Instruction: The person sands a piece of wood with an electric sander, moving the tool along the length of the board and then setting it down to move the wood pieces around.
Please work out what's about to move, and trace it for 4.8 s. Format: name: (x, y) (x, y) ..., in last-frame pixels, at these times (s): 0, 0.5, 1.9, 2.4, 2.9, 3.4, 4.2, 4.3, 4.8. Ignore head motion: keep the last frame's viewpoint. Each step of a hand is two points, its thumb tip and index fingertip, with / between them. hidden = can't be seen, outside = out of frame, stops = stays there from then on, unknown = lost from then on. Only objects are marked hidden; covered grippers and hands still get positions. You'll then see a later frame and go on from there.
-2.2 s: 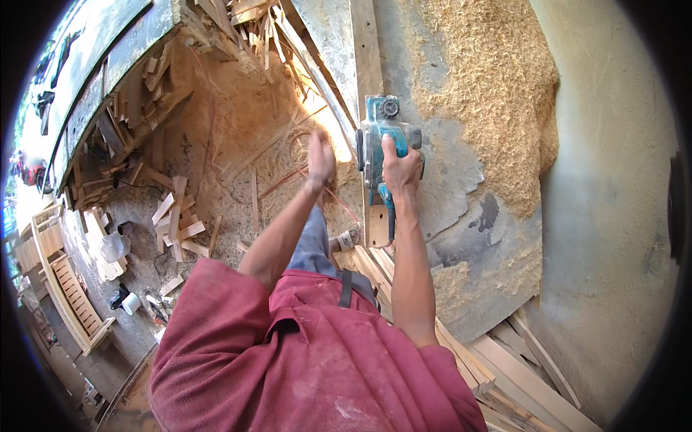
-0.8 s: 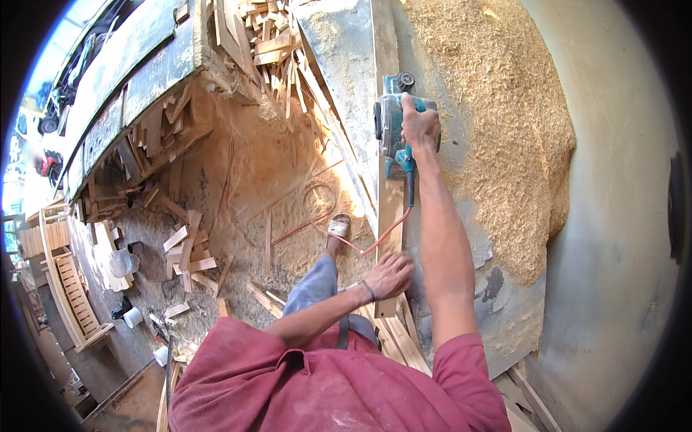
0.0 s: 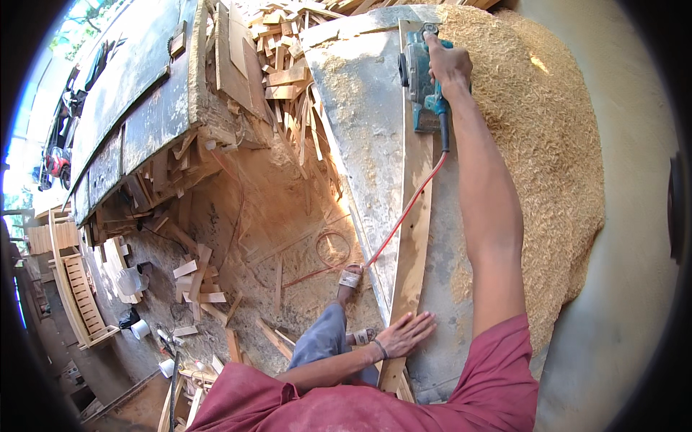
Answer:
teal electric planer: (426, 69) (417, 27) (426, 134) (422, 217) (426, 339) (447, 413) (407, 413) (404, 411) (405, 406)
long wooden plank: (417, 189) (416, 148) (413, 242) (404, 300) (411, 270) (428, 285) (424, 306) stops
red power cord: (404, 214) (403, 160) (380, 287) (376, 363) (367, 431) outside outside outside outside
left hand: (414, 344)/(434, 324) (415, 346)/(433, 330) (418, 330)/(431, 316) (417, 339)/(427, 333) (398, 361)/(386, 338) (410, 363)/(404, 342) (334, 360)/(334, 353) (350, 340)/(351, 329) (411, 305)/(426, 295)
right hand: (426, 37)/(430, 63) outside/(422, 7) (427, 102)/(432, 132) (426, 193)/(427, 217) (443, 338)/(437, 340) (464, 417)/(454, 413) (402, 424)/(401, 424) (398, 422)/(399, 421) (398, 416)/(399, 416)

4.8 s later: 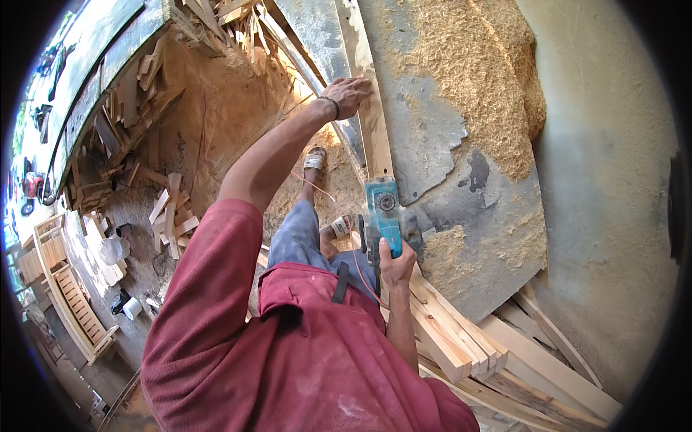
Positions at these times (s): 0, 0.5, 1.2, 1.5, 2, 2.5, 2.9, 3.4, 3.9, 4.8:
teal electric planer: (388, 222) (386, 200) (380, 149) (376, 131) (366, 83) (356, 43) (348, 9) outside outside outside
long wooden plank: (364, 73) (361, 59) (352, 27) outside outside outside (333, 8) (339, 3) outside outside
red power cord: (357, 261) (356, 246) (332, 150) (327, 139) (328, 124) (354, 167) (339, 100) (334, 62) (334, 25) (328, 7)
left hand: (358, 100)/(371, 93) (353, 91)/(375, 85) (357, 75)/(379, 62) (309, 122)/(308, 116) (357, 219)/(363, 200) (338, 170)/(335, 161) (372, 164)/(378, 146) (391, 99)/(395, 84) (396, 100)/(401, 83) (395, 104)/(405, 87)
right hand: (384, 237)/(388, 246) (382, 213)/(388, 222) (376, 159)/(382, 170) (372, 139)/(378, 151) (362, 84)/(367, 98) (351, 35)/(356, 52) outside/(349, 15) outside outside outside

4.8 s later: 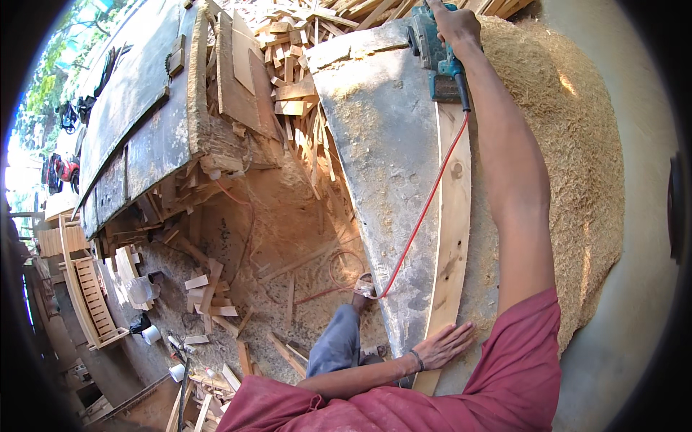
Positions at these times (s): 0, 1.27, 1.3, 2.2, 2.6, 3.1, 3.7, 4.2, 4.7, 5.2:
teal electric planer: (438, 45) (448, 107) (449, 113) (454, 254) (445, 302) (423, 388) outside outside (434, 430) (446, 408)
long wooden plank: (455, 194) (452, 242) (452, 244) (440, 332) (454, 279) (439, 335) (439, 347) (430, 371) (367, 406) (345, 394)
red power cord: (425, 211) (411, 266) (411, 268) (412, 336) (404, 367) (390, 401) (347, 420) (354, 409) (362, 407) (368, 406)
left hand: (455, 354)/(472, 336) (453, 343)/(473, 323) (453, 343)/(473, 323) (418, 403)/(440, 395) (414, 407)/(430, 403) (365, 394)/(368, 387) (409, 359)/(398, 341) (426, 380)/(403, 355) (363, 387)/(378, 385) (332, 382)/(338, 373)
right hand: (430, 2)/(439, 29) (445, 71)/(454, 98) (446, 77)/(455, 104) (456, 228)/(457, 250) (448, 286)/(447, 302) (421, 389)/(425, 386) outside outside (444, 431)/(435, 431) (455, 407)/(445, 409)

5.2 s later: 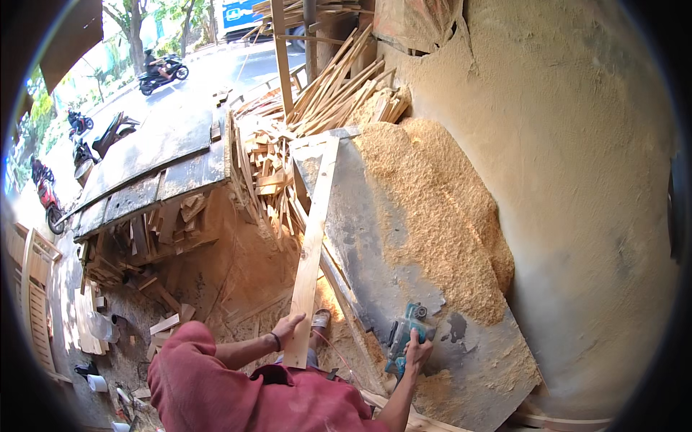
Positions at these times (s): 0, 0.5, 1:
left hand: (302, 314)/(306, 318) (306, 310)/(321, 322) (315, 317)/(319, 315)

